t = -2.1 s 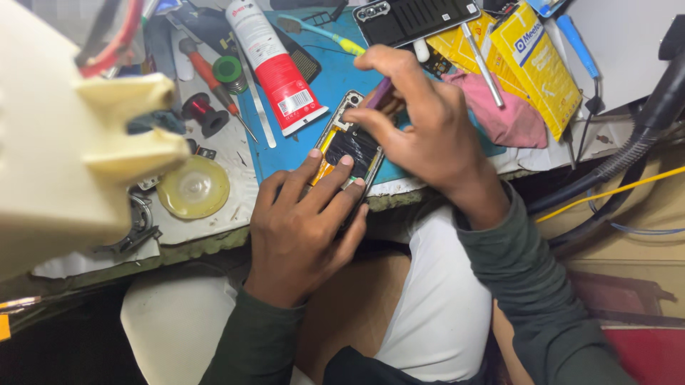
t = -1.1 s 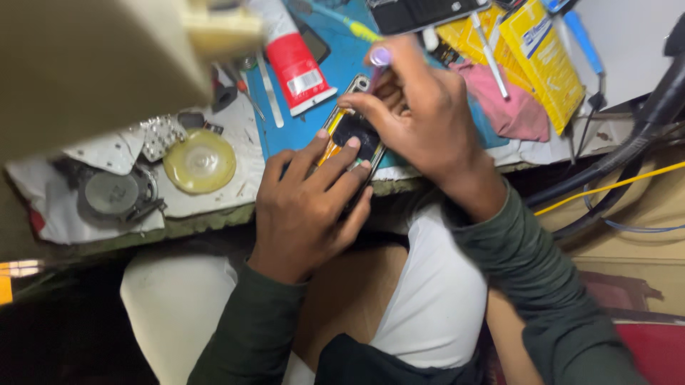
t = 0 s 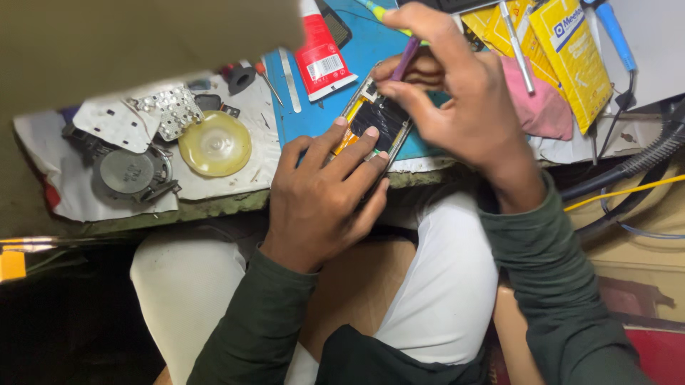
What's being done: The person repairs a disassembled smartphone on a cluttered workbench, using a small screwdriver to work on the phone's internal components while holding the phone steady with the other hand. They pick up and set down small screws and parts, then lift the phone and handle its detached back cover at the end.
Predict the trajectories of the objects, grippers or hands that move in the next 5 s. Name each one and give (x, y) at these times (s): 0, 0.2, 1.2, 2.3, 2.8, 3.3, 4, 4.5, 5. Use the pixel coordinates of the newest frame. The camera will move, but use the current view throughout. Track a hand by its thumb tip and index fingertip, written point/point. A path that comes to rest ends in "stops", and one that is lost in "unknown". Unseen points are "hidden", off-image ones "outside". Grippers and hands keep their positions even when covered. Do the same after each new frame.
purple precision screwdriver: (404, 64) (404, 63) (437, 47) (480, 35) (450, 31) (453, 31) (453, 44) (455, 42) (439, 38)
right hand: (385, 92)/(397, 13) (383, 82)/(403, 14) (412, 69)/outside (443, 47)/outside (412, 39)/outside (412, 40)/outside (412, 58)/outside (413, 58)/outside (413, 57)/outside

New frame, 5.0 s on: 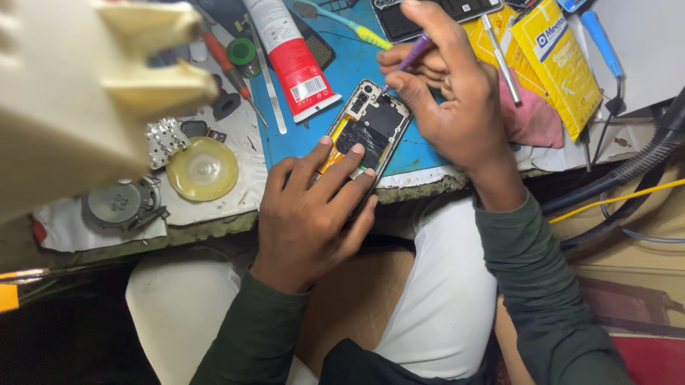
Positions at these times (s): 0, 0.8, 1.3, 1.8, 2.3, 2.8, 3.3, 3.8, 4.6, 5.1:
purple precision screwdriver: (411, 60) (398, 60) (396, 64) (397, 65) (395, 65) (392, 67) (513, 76) (516, 100) (453, 26) (433, 41)
left hand: (368, 201)/(367, 176) (368, 196)/(368, 173) (371, 197)/(369, 172) (372, 197)/(371, 171) (371, 197)/(370, 173) (372, 198)/(370, 172) (382, 201)/(382, 175) (383, 199)/(385, 174) (378, 201)/(379, 174) (375, 201)/(373, 175)
right hand: (389, 78)/(417, 15) (375, 79)/(402, 20) (373, 81)/(397, 13) (372, 79)/(398, 14) (370, 84)/(392, 22) (370, 77)/(388, 29) (486, 77)/(557, 27) (490, 102)/(550, 57) (422, 22)/outside (402, 36)/outside

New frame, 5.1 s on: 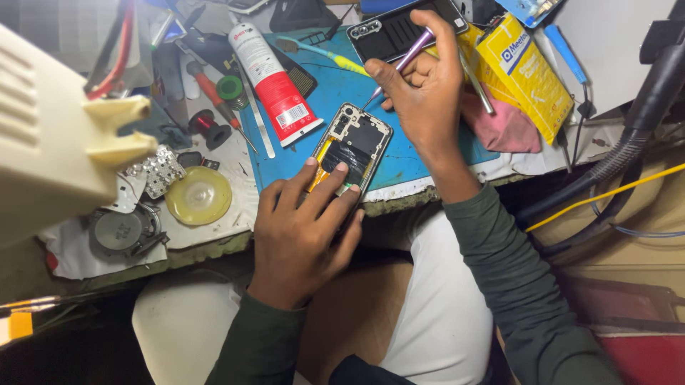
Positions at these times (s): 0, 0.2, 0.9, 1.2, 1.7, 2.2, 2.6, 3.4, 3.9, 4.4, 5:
purple precision screwdriver: (400, 66) (402, 66) (403, 67) (372, 78) (370, 73) (365, 69) (372, 71) (370, 76) (434, 64) (465, 118) (472, 119)
left hand: (356, 215)/(352, 190) (357, 216)/(353, 191) (358, 216)/(354, 192) (356, 215)/(352, 191) (355, 215)/(351, 190) (356, 213)/(352, 190) (356, 213)/(353, 190) (355, 214)/(353, 192) (359, 214)/(355, 192) (360, 216)/(357, 193) (422, 187)/(420, 148)
right hand: (372, 64)/(413, 15) (374, 64)/(417, 14) (368, 70)/(415, 13) (357, 91)/(374, 31) (352, 92)/(367, 18) (348, 80)/(357, 21) (353, 80)/(371, 28) (353, 88)/(371, 33) (408, 73)/(471, 17) (444, 116)/(499, 80) (450, 115)/(505, 78)

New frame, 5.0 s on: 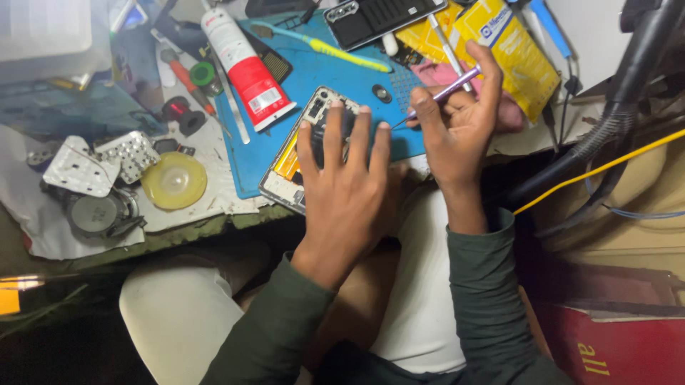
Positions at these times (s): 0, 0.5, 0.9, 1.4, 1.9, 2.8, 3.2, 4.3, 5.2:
purple precision screwdriver: (440, 96) (454, 93) (457, 93) (468, 92) (469, 91) (434, 95) (449, 71) (359, 49) (360, 52)
left hand: (387, 167)/(382, 126) (401, 135)/(398, 122) (386, 133)/(393, 119) (387, 122)/(389, 111) (390, 134)/(391, 126) (332, 169)/(325, 146) (342, 191)/(325, 153) (332, 192)/(316, 158) (333, 192)/(317, 158)
right hand: (417, 93)/(471, 52) (435, 87)/(489, 49) (439, 86)/(492, 49) (448, 83)/(499, 50) (448, 86)/(501, 46) (410, 95)/(463, 54) (421, 67)/(483, 23) (341, 48)/(374, 4) (343, 48)/(377, 8)

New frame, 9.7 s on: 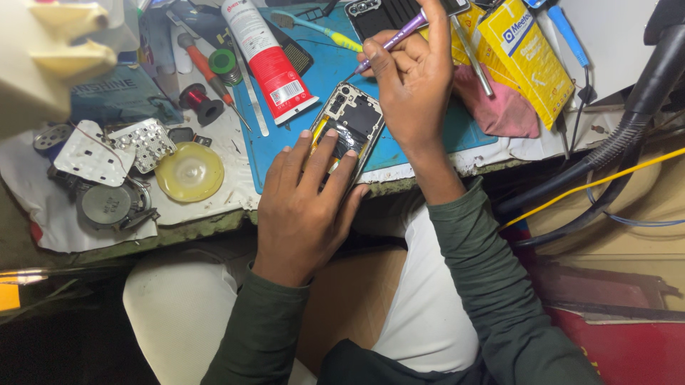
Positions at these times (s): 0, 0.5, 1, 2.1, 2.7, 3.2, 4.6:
purple precision screwdriver: (387, 47) (388, 46) (389, 47) (346, 37) (341, 39) (341, 39) (462, 85)
right hand: (371, 47)/outside (371, 46)/outside (370, 47)/outside (326, 52)/outside (326, 47)/outside (320, 51)/outside (433, 87)/(496, 41)

